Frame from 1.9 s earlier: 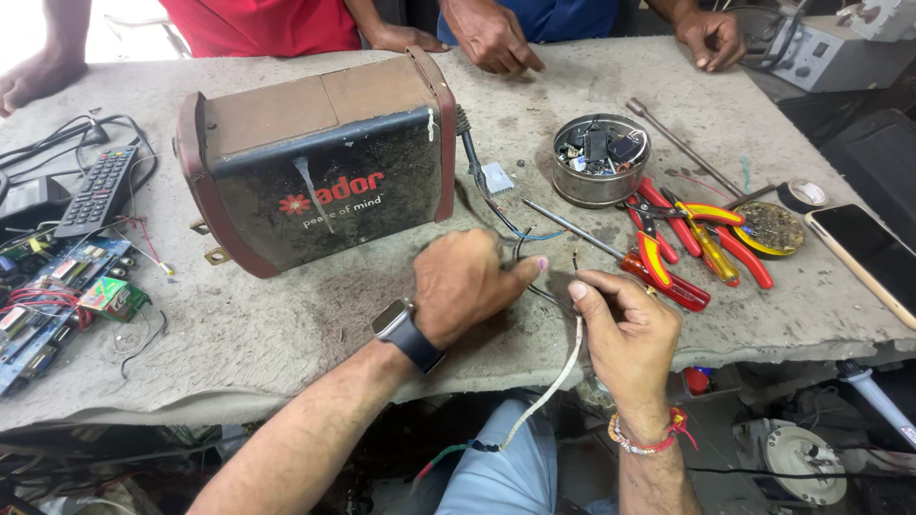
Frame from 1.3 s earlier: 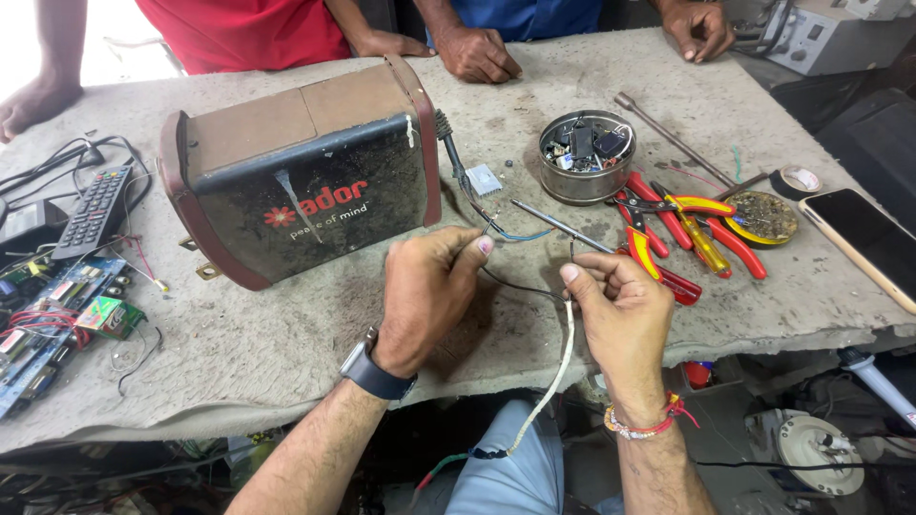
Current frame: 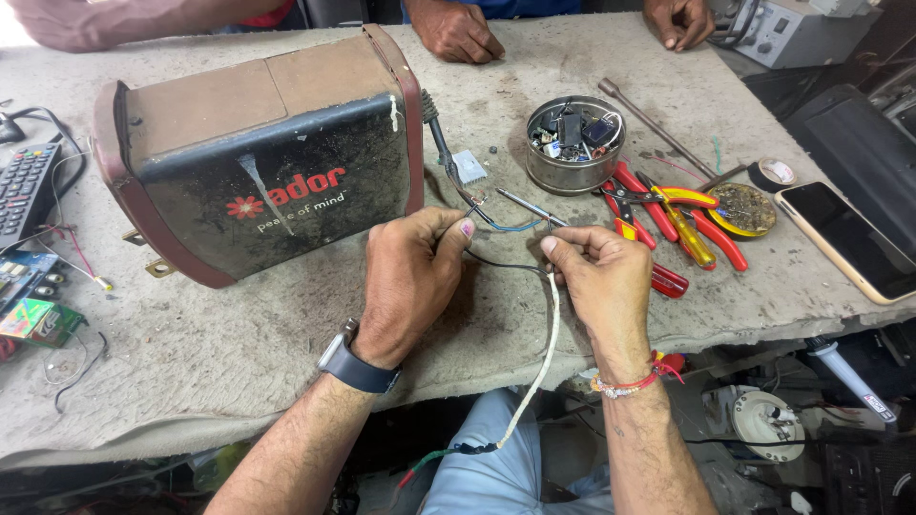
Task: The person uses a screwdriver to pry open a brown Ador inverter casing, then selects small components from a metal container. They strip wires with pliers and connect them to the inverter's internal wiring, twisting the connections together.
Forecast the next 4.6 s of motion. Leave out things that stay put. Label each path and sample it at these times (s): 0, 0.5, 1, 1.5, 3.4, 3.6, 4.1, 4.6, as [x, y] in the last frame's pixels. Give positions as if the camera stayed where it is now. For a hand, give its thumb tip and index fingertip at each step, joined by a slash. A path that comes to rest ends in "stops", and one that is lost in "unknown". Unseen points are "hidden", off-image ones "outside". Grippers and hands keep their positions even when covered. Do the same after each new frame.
white cable with two black leads: [554, 336] [553, 337] [550, 347] [549, 353] hidden [551, 375] [552, 374] [501, 397]
left hand: [469, 224]/[467, 222] [469, 222]/[466, 220] [462, 221]/[458, 219] [459, 253]/[457, 262] outside outside outside [495, 301]/[484, 275]
right hand: [547, 243]/[550, 234] [544, 243]/[547, 235] [527, 256]/[529, 244] [548, 273]/[552, 262] unknown

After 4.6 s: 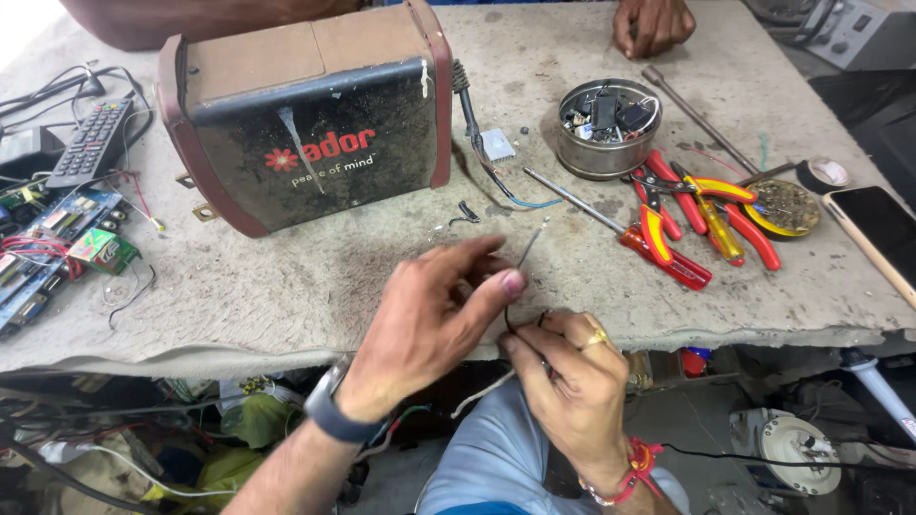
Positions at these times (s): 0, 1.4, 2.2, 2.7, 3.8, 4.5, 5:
white cable with two black leads: [494, 386] [479, 321] [483, 327] [481, 321] [487, 311] stops
inverter power cord with blue and brown wires: [502, 187] [475, 164] [479, 166] [489, 156] [496, 178] [493, 180] [504, 189]
left hand: [495, 289]/[489, 263] [471, 174]/[473, 173] [470, 183]/[465, 195] [487, 173]/[493, 135] [489, 176]/[500, 159] [479, 181]/[499, 156] [488, 184]/[499, 160]
right hand: [511, 339]/[520, 323] [504, 192]/[491, 142] [498, 185]/[494, 164] [512, 169]/[519, 159] [531, 177]/[517, 156] [530, 166]/[506, 144] [514, 179]/[511, 187]

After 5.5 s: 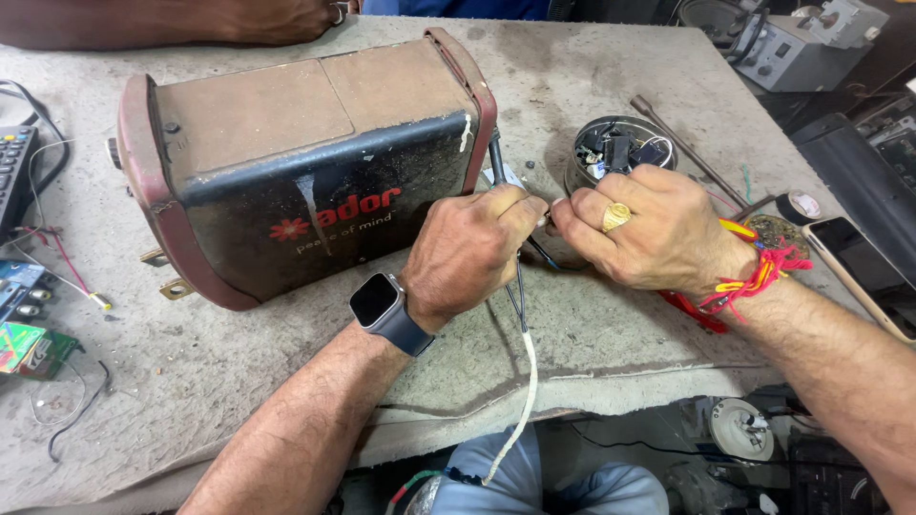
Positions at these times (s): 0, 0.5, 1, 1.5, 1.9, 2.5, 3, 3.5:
white cable with two black leads: [532, 378] [532, 376] [535, 382] [543, 418] [552, 412] [545, 411] [542, 413] [550, 407]
inverter power cord with blue and brown wires: [532, 240] [536, 247] [539, 244] [551, 239] [558, 237] [550, 263] [551, 265] [551, 256]
left hand: [514, 233]/[539, 208] [516, 232]/[536, 210] [535, 231]/[549, 199] [608, 362]/[597, 331] [602, 337]/[596, 318] [590, 336]/[560, 337] [581, 330]/[551, 339] [603, 329]/[570, 284]
right hand: [574, 218]/[562, 204] [557, 205]/[561, 233] [524, 315]/[529, 317] [625, 331]/[606, 322] [601, 258]/[594, 234] [604, 309]/[594, 308] [601, 318]/[600, 313] [605, 305]/[607, 306]

